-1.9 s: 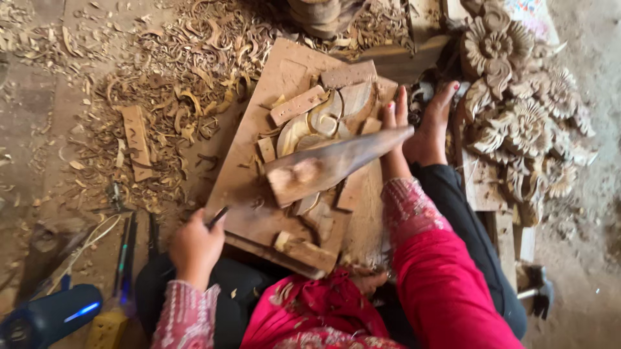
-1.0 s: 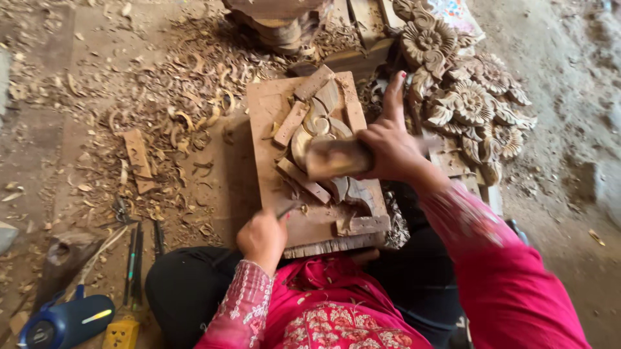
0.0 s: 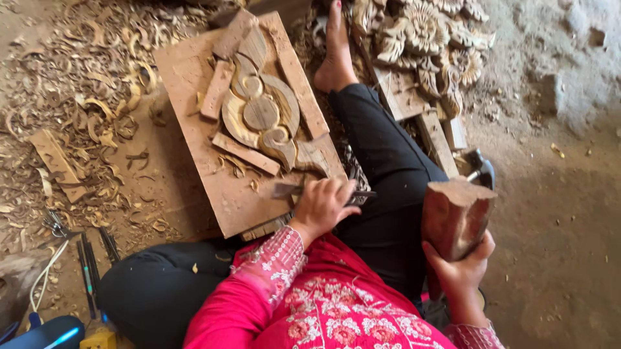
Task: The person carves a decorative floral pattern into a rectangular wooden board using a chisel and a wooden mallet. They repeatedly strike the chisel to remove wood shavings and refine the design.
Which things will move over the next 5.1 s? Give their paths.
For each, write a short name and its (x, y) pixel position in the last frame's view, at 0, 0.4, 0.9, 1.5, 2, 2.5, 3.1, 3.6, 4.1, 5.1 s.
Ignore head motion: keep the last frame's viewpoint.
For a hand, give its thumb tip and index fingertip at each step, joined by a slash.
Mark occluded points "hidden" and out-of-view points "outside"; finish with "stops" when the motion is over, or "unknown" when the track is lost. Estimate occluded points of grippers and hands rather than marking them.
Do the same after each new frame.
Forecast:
wooden mallet: (454, 225) (447, 220) (455, 231) (412, 235) (529, 266) (470, 250) (463, 235) (517, 233) (520, 250) (458, 216)
metal chisel: (325, 193) (361, 205) (361, 205) (353, 191) (365, 200) (367, 195) (361, 189) (369, 201) (365, 187) (359, 174)
left hand: (359, 208)/(358, 181) (385, 238)/(380, 228) (385, 232)/(375, 227) (380, 217)/(375, 217) (395, 224)/(383, 220) (396, 216)/(384, 214) (392, 207)/(380, 207) (393, 225)/(383, 219) (398, 207)/(385, 205) (394, 186)/(381, 187)
right hand: (427, 243)/(483, 227) (415, 240)/(481, 217) (423, 257)/(498, 229) (394, 273)/(461, 244) (469, 288)/(516, 261) (395, 269)/(416, 248) (419, 271)/(486, 232) (465, 259)/(524, 232) (464, 276)/(486, 236) (422, 235)/(453, 206)

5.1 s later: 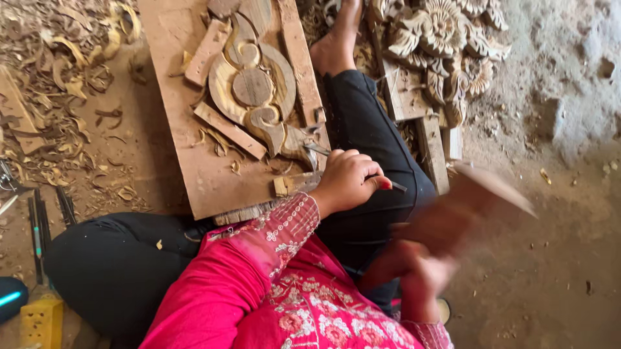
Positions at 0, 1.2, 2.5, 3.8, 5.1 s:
wooden mallet: (451, 223) (427, 185) (479, 137) (456, 183) (446, 206)
metal chisel: (355, 167) (349, 148) (343, 133) (248, 111) (296, 117)
left hand: (389, 183)/(376, 183) (391, 158)/(378, 157) (381, 126)/(370, 131) (265, 117)/(259, 113) (293, 123)/(301, 114)
right hand: (412, 237)/(446, 212) (422, 218)/(453, 180) (451, 160)/(476, 113) (434, 205)/(493, 166) (423, 232)/(480, 197)

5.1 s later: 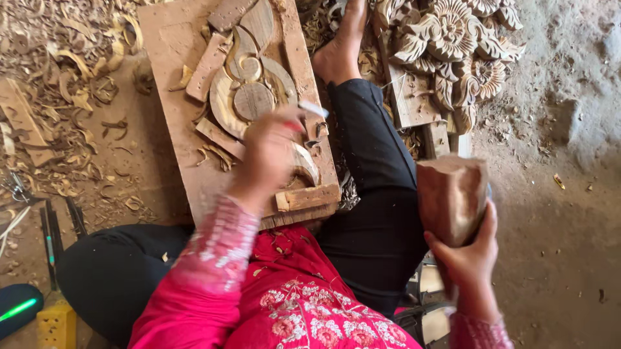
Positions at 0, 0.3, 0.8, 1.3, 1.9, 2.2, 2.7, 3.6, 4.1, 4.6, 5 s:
wooden mallet: (453, 208) (467, 210) (472, 212) (477, 242) (504, 231) (472, 225) (418, 204) (486, 203) (500, 196) (474, 177) (480, 163)
metal chisel: (296, 118) (375, 201) (360, 203) (362, 193) (361, 187) (363, 175) (341, 163) (366, 168) (357, 164) (358, 155) (354, 144)
left hand: (293, 124)/(301, 115) (403, 223)/(396, 218) (387, 225)/(374, 221) (389, 210)/(376, 210) (394, 205)/(374, 203) (399, 187)/(379, 187) (383, 173)/(368, 174) (401, 178)/(381, 180) (398, 168)/(380, 171) (395, 154)/(378, 160) (390, 145)/(374, 152)
right hand: (429, 235)/(489, 200) (438, 229)/(505, 211) (438, 236)/(519, 215) (428, 274)/(456, 226) (454, 264)/(504, 230) (433, 260)/(479, 220) (397, 238)/(448, 188) (450, 231)/(472, 195) (460, 225)/(493, 184) (450, 204)/(460, 161) (438, 199)/(462, 143)

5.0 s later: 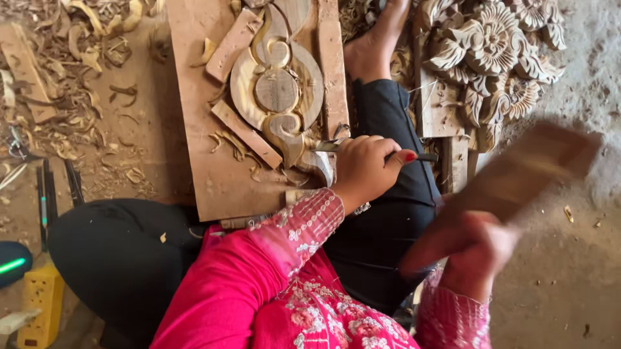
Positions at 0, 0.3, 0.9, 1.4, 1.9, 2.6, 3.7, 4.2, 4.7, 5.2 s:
wooden mallet: (505, 192) (459, 179) (463, 177) (459, 151) (474, 166) (474, 210) (509, 246) (490, 222) (513, 238) (500, 211)
metal chisel: (374, 152) (370, 150) (370, 148) (373, 139) (352, 144) (371, 189) (365, 182) (349, 170) (366, 181) (361, 165)
left hand: (412, 159)/(393, 163) (409, 152)/(394, 158) (406, 140)/(394, 148) (400, 137)/(387, 143) (404, 152)/(390, 159) (398, 203)/(388, 202) (394, 193)/(382, 191) (381, 176)/(373, 182) (395, 196)/(383, 196) (390, 175)/(382, 175)
right hand: (457, 222)/(487, 168) (453, 215)/(469, 169) (468, 195)/(467, 176) (455, 185)/(479, 125) (464, 190)/(495, 129) (443, 234)/(512, 204) (413, 267)/(491, 216) (445, 261)/(514, 217) (456, 273)/(532, 238) (445, 251)/(457, 221)

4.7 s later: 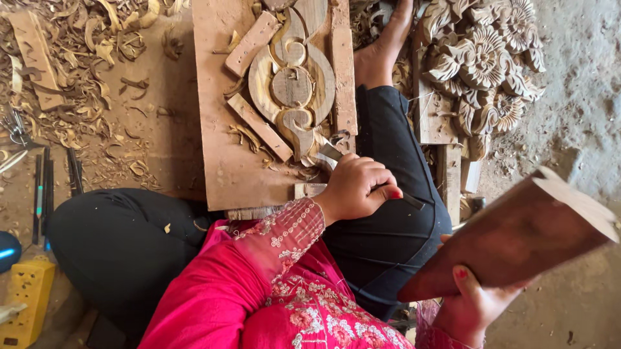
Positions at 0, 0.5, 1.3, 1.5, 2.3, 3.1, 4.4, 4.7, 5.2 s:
wooden mallet: (514, 238) (504, 210) (491, 166) (492, 193) (453, 207) (450, 226) (502, 211) (500, 205) (520, 209)
metal chisel: (373, 177) (371, 160) (372, 165) (372, 169) (363, 172) (332, 165) (367, 164) (360, 167) (380, 158)
left hand: (401, 193)/(388, 193) (400, 171)/(390, 172) (403, 174)/(394, 173) (407, 182)/(392, 182) (401, 180)/(389, 183) (359, 181)/(358, 188) (394, 166)/(380, 169) (398, 182)/(390, 188) (411, 164)/(395, 167)
right hand: (459, 269)/(531, 239) (450, 247)/(461, 220) (460, 204)/(530, 141) (461, 224)/(532, 177) (422, 250)/(503, 200) (419, 269)/(491, 216) (421, 248)/(499, 186) (451, 243)/(539, 198) (458, 244)/(543, 196)

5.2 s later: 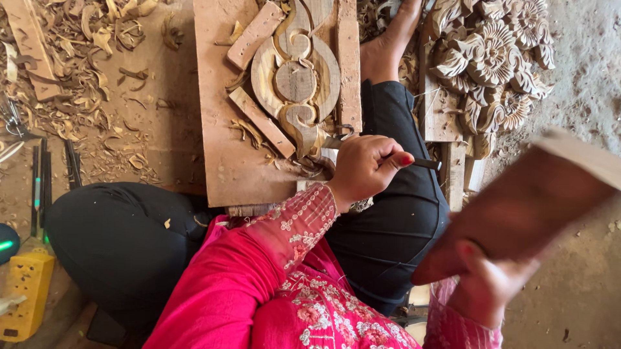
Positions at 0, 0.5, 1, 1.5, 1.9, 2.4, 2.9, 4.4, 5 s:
wooden mallet: (524, 208) (518, 189) (503, 191) (502, 167) (472, 148) (486, 219) (464, 220) (417, 208) (357, 318)
metal chisel: (382, 154) (375, 151) (378, 155) (379, 143) (374, 127) (315, 133) (297, 142) (267, 192) (300, 202)
left hand: (414, 161)/(397, 164) (410, 152)/(391, 158) (419, 166)/(398, 167) (418, 140)/(397, 149) (407, 113)/(396, 121) (322, 137)/(335, 129) (310, 140)/(303, 134) (287, 187)/(279, 183) (304, 187)/(308, 185)
right hand: (460, 242)/(548, 195) (459, 224)/(531, 167) (465, 223)/(553, 178) (458, 197)/(524, 137) (456, 190)/(504, 107) (460, 237)/(524, 205) (435, 237)/(501, 208) (397, 250)/(455, 192) (369, 345)/(411, 337)

